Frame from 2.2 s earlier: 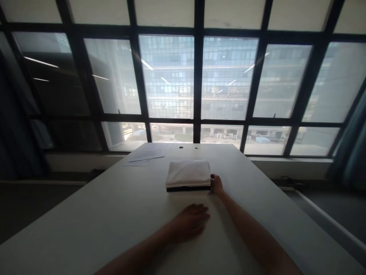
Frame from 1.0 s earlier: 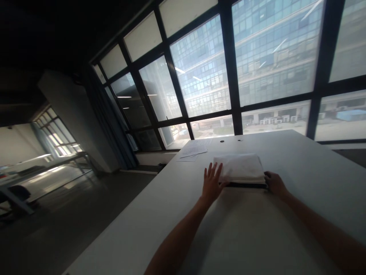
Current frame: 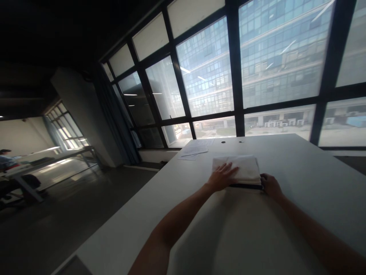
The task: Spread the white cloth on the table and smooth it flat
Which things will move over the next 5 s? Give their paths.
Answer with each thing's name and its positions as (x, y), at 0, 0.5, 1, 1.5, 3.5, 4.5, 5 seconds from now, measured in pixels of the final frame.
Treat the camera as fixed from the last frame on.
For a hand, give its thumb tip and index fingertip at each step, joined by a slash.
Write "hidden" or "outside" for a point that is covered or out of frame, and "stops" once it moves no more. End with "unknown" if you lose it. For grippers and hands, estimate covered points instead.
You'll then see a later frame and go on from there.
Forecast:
white trousers: (237, 167) (236, 166) (204, 143) (179, 185) (159, 197) (138, 210) (141, 206)
left hand: (238, 183)/(238, 167) (236, 178)/(239, 167) (192, 154)/(196, 144) (189, 191)/(186, 187) (104, 205)/(104, 198) (165, 184)/(159, 183) (173, 164)/(174, 157)

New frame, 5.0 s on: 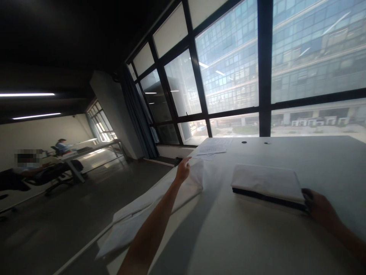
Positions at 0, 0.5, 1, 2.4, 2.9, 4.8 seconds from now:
white trousers: (157, 203) (158, 202) (156, 202) (162, 199) (157, 205) (146, 229)
white trousers: (266, 181) (266, 181) (266, 181) (266, 181) (266, 181) (185, 181)
left hand: (189, 163)/(191, 156) (207, 174)/(204, 171) (205, 166)/(205, 165) (198, 188)/(202, 181) (191, 186)/(191, 180) (176, 191)/(171, 183)

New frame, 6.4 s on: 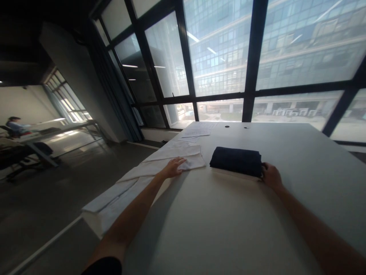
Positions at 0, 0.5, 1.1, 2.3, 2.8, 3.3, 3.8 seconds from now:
white trousers: (160, 166) (150, 162) (155, 164) (134, 176) stops
navy trousers: (236, 161) (236, 161) (236, 161) hidden (154, 158) (157, 160) (165, 158)
left hand: (183, 170)/(188, 160) (170, 142)/(174, 143) (199, 154)/(199, 151) unknown

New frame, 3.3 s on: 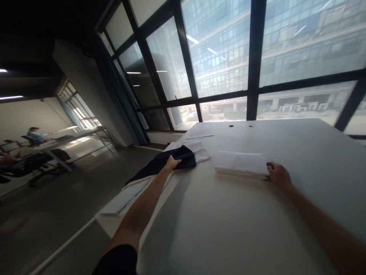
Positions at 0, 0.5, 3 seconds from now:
navy trousers: (163, 163) (202, 160) (202, 160)
white trousers: (240, 163) (243, 163) (161, 165)
left hand: (182, 159)/(178, 155) (223, 162)/(227, 152) (188, 147)/(188, 143)

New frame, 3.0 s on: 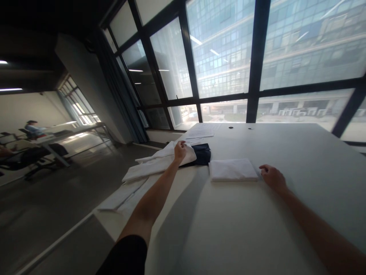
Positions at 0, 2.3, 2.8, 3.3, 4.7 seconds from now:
white trousers: (160, 163) (169, 159) stops
white shirt: (233, 170) (180, 141) (231, 160) (278, 151) (260, 166)
left hand: (188, 146)/(188, 142) (188, 141)/(188, 147) (262, 187)/(270, 180) (232, 164)/(235, 161) (243, 170)/(244, 163)
right hand: (263, 170)/(260, 168) (252, 168)/(249, 167) unknown

